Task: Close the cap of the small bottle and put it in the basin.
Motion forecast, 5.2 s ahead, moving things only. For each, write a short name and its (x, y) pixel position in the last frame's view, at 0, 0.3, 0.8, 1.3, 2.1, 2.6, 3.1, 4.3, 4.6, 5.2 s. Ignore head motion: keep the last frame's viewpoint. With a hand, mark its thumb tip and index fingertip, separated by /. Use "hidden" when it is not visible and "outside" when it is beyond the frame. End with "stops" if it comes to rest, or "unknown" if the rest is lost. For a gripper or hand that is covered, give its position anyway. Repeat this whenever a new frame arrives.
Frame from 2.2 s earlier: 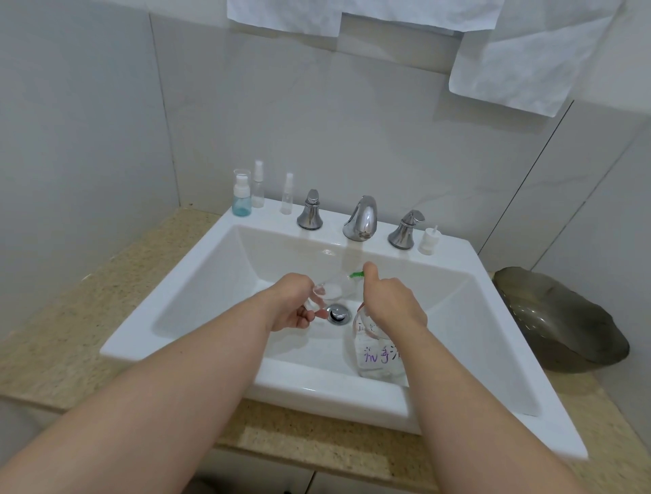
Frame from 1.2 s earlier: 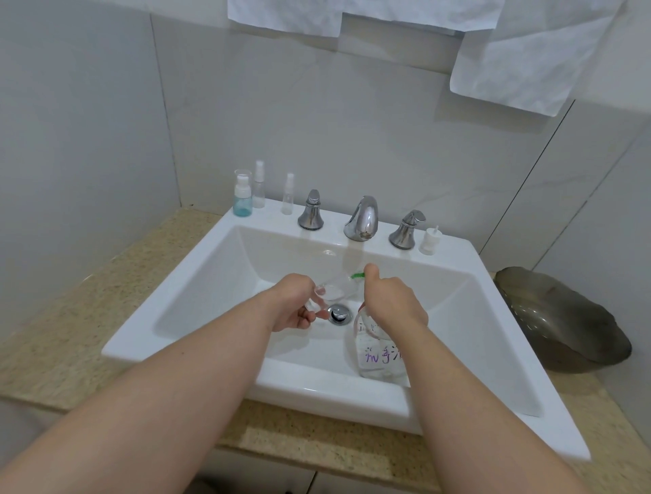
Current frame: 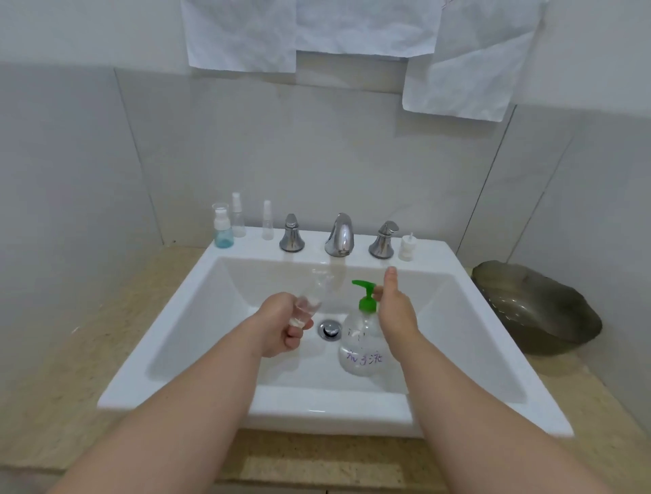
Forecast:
clear hand sanitizer bottle with green pump: (363, 336) (366, 337) (370, 340) (368, 343) (277, 332) (278, 335) stops
small clear uncapped bottle: (309, 299) (334, 286) (417, 278) (422, 298) (340, 309) (330, 309) (325, 306) (318, 313) stops
left hand: (303, 314)/(309, 311) (334, 297)/(341, 298) (353, 276)/(367, 305) (374, 281)/(359, 294) (286, 266)/(294, 292) (289, 263)/(295, 304) (298, 269)/(304, 306) (298, 274)/(298, 302) (295, 279)/(296, 306) (292, 270)/(297, 304)
right hand: (391, 269)/(364, 293) (368, 283)/(369, 273) (409, 274)/(428, 265) (412, 294)/(434, 286) (330, 307)/(346, 295) (321, 316)/(332, 297) (318, 308)/(323, 288) (316, 339)/(325, 312) (318, 340)/(325, 312) (316, 333)/(323, 308)

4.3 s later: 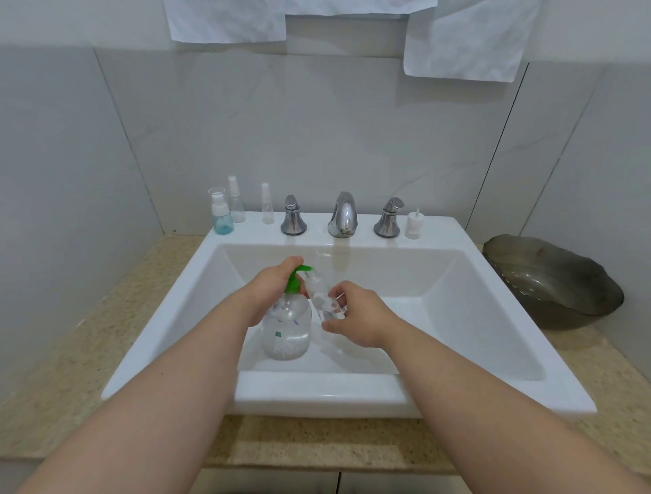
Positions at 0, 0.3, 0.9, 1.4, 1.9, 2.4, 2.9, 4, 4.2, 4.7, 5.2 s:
small clear uncapped bottle: (322, 296) (324, 299) (321, 295) (321, 295) (322, 299) (322, 294) (326, 291) (322, 294) (325, 296) (330, 300) (335, 306)
left hand: (300, 258)/(301, 286) (297, 263)/(300, 290) (293, 253)/(300, 288) (296, 258)/(301, 282) (295, 263)/(296, 289) (289, 253)/(298, 288) (295, 257)/(305, 284) (294, 254)/(305, 287) (294, 254)/(303, 290) (302, 251)/(300, 292) (317, 257)/(296, 298)
right hand: (322, 323)/(330, 296) (323, 323)/(330, 295) (321, 316)/(328, 291) (321, 317)/(328, 292) (322, 319)/(329, 294) (322, 314)/(329, 290) (327, 309)/(334, 287) (322, 314)/(327, 289) (324, 316)/(330, 294) (327, 330)/(338, 307) (336, 336)/(344, 311)

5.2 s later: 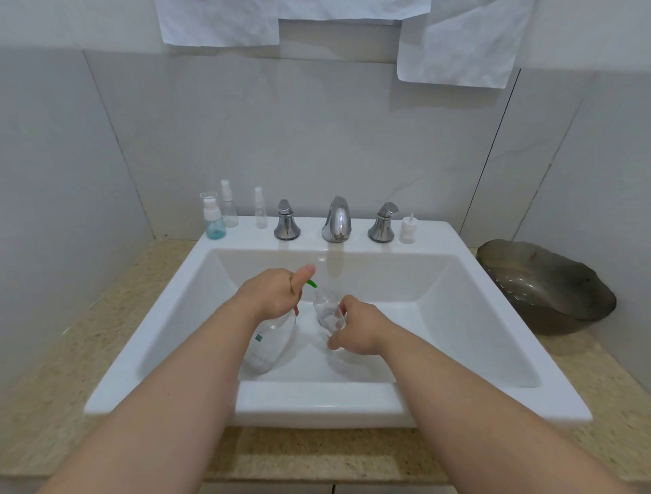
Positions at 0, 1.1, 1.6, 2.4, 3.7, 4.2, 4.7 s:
left hand: (310, 262)/(290, 305) (308, 267)/(301, 314) stops

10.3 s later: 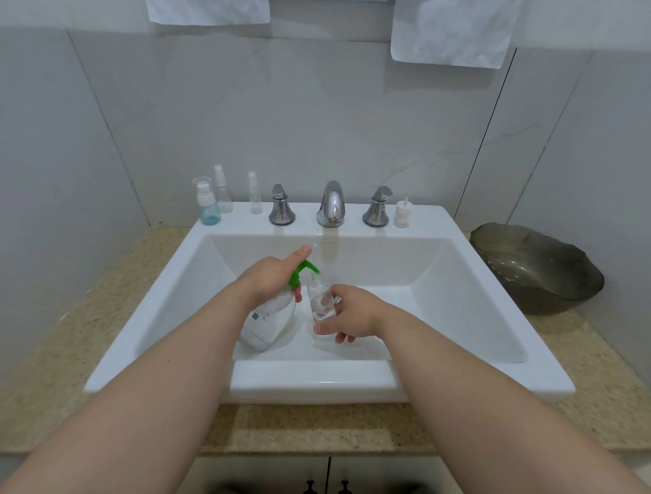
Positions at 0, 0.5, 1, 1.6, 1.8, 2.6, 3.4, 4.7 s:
left hand: (307, 246)/(298, 297) (305, 258)/(298, 296) (303, 242)/(298, 296) (304, 256)/(299, 297) (302, 260)/(299, 297) (308, 252)/(298, 296) (303, 240)/(300, 295) (309, 245)/(300, 296)

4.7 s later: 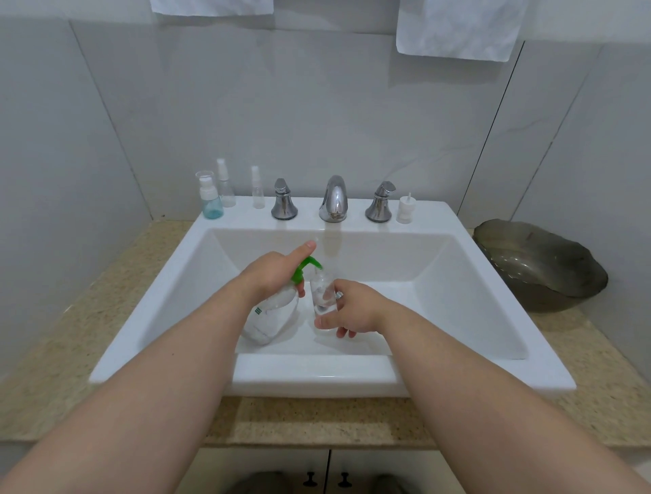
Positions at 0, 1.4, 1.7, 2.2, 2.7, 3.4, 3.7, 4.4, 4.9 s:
left hand: (311, 240)/(302, 291) (306, 254)/(300, 291) (308, 238)/(301, 290) (310, 247)/(300, 289) (306, 253)/(302, 290) (312, 247)/(302, 290) (308, 251)/(300, 290) (313, 240)/(303, 291) (309, 252)/(301, 290)

